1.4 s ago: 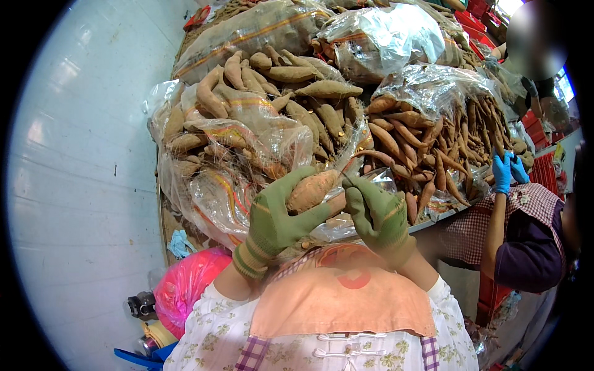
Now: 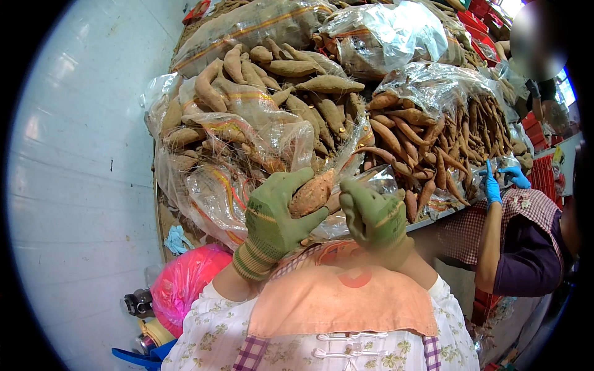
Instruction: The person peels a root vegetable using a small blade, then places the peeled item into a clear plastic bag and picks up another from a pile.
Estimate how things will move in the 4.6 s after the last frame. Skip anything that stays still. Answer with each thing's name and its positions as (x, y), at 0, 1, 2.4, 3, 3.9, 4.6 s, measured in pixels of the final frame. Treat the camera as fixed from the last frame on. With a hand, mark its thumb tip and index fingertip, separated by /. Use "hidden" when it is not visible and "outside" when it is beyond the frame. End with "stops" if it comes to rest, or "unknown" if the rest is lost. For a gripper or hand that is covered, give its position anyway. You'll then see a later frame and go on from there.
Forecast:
plump brown sweet potato: (311, 194) (311, 195) (311, 198) (311, 198) (310, 199) (329, 208)
small paring knife: hidden (335, 196) (333, 200) (333, 201) hidden (351, 175)
left hand: (321, 212)/(309, 174) (322, 212)/(309, 173) (320, 215)/(309, 178) (318, 215)/(309, 180) (319, 215)/(310, 181) (343, 226)/(334, 183)
right hand: (344, 203)/(344, 187) (344, 209)/(345, 200) (341, 212)/(346, 204) (342, 211)/(346, 198) (363, 188)/(364, 186) (346, 196)/(340, 197)

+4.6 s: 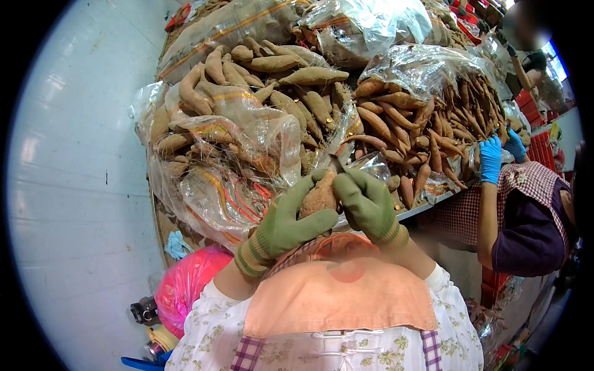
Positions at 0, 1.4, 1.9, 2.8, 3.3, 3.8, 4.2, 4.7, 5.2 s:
small paring knife: (338, 165) (334, 211) (332, 220) (336, 204) (332, 212) (327, 223) (333, 202) (333, 207) (332, 211)
left hand: (333, 218)/(322, 175) (325, 218)/(317, 195) (325, 223)/(313, 188) (331, 213)/(330, 189) (326, 216)/(325, 198) (325, 216)/(324, 203) (325, 209)/(322, 192) (323, 211)/(320, 191) (321, 215)/(319, 191)
right hand: (333, 187)/(328, 188) (342, 224)/(339, 219) (336, 234)/(334, 235) (345, 221)/(344, 214) (342, 232)/(340, 228) (337, 241)/(338, 234) (343, 223)/(339, 218) (338, 224)/(336, 222) (338, 223)/(332, 231)

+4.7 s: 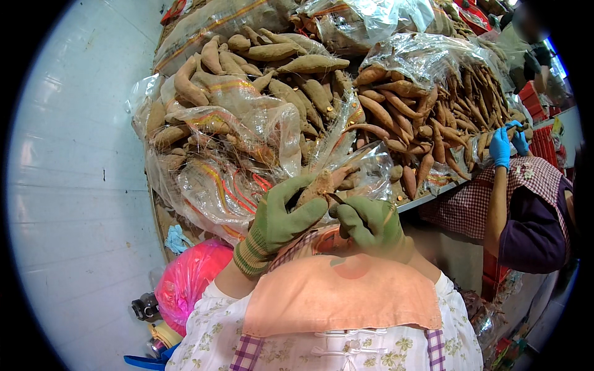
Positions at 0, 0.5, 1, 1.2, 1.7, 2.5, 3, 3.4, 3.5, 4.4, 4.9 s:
plump brown sweet potato: (314, 193) (311, 194) (312, 196) (314, 196) (314, 192) (314, 196) (317, 196) (315, 197) (314, 197) (311, 201) (311, 207)
small paring knife: (335, 198) (334, 202) (332, 206) (330, 208) (335, 201) (330, 210) (336, 200) (330, 212) (334, 201) (334, 206) (332, 215)
left hand: (325, 203)/(321, 181) (322, 207)/(320, 181) (321, 208)/(317, 186) (322, 210)/(320, 187) (322, 207)/(318, 180) (320, 211)/(319, 185) (326, 212)/(320, 183) (323, 211)/(317, 183) (322, 210)/(317, 183) (325, 216)/(324, 184) (323, 224)/(324, 192)
right hand: (340, 216)/(338, 214) (340, 215)/(334, 224) (334, 221)/(335, 224) (332, 225)/(332, 227) (339, 217)/(335, 215) (334, 228)/(334, 226) (341, 221)/(339, 212) (342, 238)/(336, 228) (342, 231)/(336, 219) (337, 219)/(339, 222) (336, 225)/(337, 233)

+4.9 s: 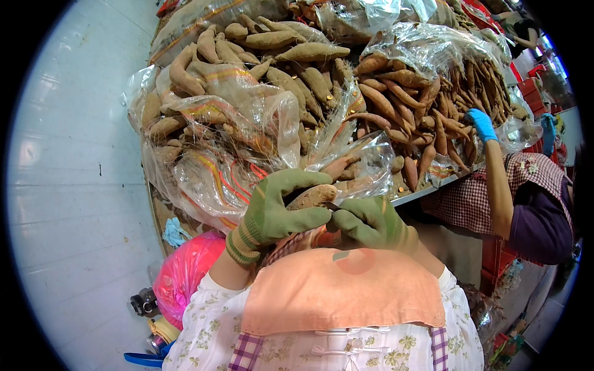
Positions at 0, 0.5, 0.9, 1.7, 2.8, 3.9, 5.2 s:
plump brown sweet potato: (311, 198) (311, 200) (311, 202) (308, 187) (321, 195) (334, 172) (327, 176)
small paring knife: (332, 207) (331, 210) (327, 215) (329, 170) hidden (389, 151) (343, 183)
left hand: (323, 216)/(325, 183) (323, 218)/(323, 185) (323, 220)/(325, 185) (324, 196)/(326, 173) (336, 217)/(336, 169) (341, 196)/(343, 154) (334, 194)/(334, 166)
right hand: (337, 218)/(338, 225) (336, 224)/(342, 228) (336, 230)/(340, 226) (338, 182)/(339, 182) (374, 159)/(374, 148) (383, 167)/(372, 156) (354, 218)/(351, 204)

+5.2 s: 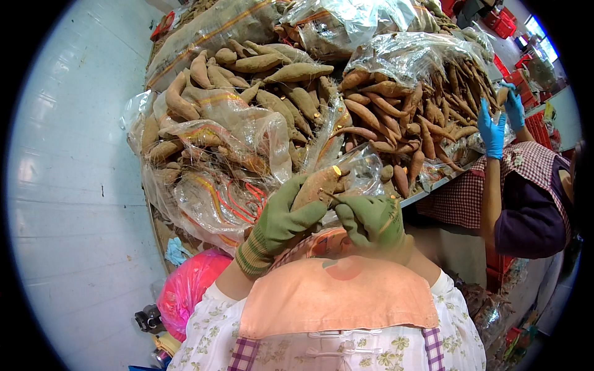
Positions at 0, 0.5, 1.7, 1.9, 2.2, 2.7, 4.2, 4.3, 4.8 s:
plump brown sweet potato: (315, 189) (317, 193) (316, 195) (316, 195) (307, 185) (221, 129) (308, 179) stops
small paring knife: (330, 195) (331, 199) (330, 210) (331, 201) (322, 208) hidden (322, 190) stops
left hand: (322, 205)/(321, 180) (324, 209)/(321, 180) (323, 214)/(322, 183) (323, 214)/(321, 182) (322, 214)/(316, 172) (237, 143)/(218, 116) (322, 196)/(320, 161) stops
right hand: (343, 226)/(339, 214) (344, 223)/(341, 213) (344, 231)/(338, 219) (344, 229)/(338, 212) (342, 228)/(336, 216) (348, 204)/(341, 193) (333, 218)/(326, 184) (334, 218)/(326, 183) (330, 231)/(334, 203)

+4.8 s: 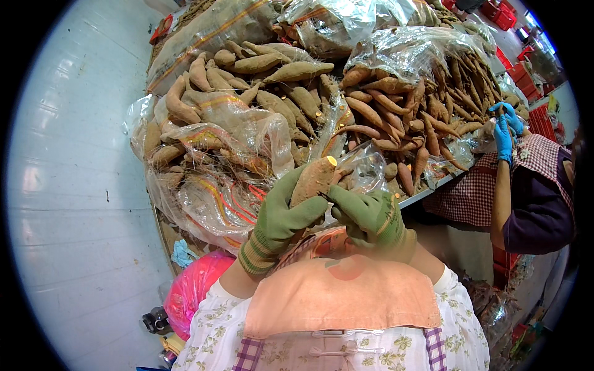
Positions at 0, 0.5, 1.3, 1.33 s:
plump brown sweet potato: (312, 184) (311, 189) (276, 155) (277, 154)
small paring knife: (325, 196) (322, 202) (364, 164) (365, 164)
left hand: (326, 201)/(321, 165) (321, 209)/(320, 171) (287, 175)/(267, 136) (288, 174)/(258, 131)
right hand: (333, 233)/(337, 204) (339, 232)/(325, 194) (366, 177)/(354, 167) (366, 177)/(355, 167)

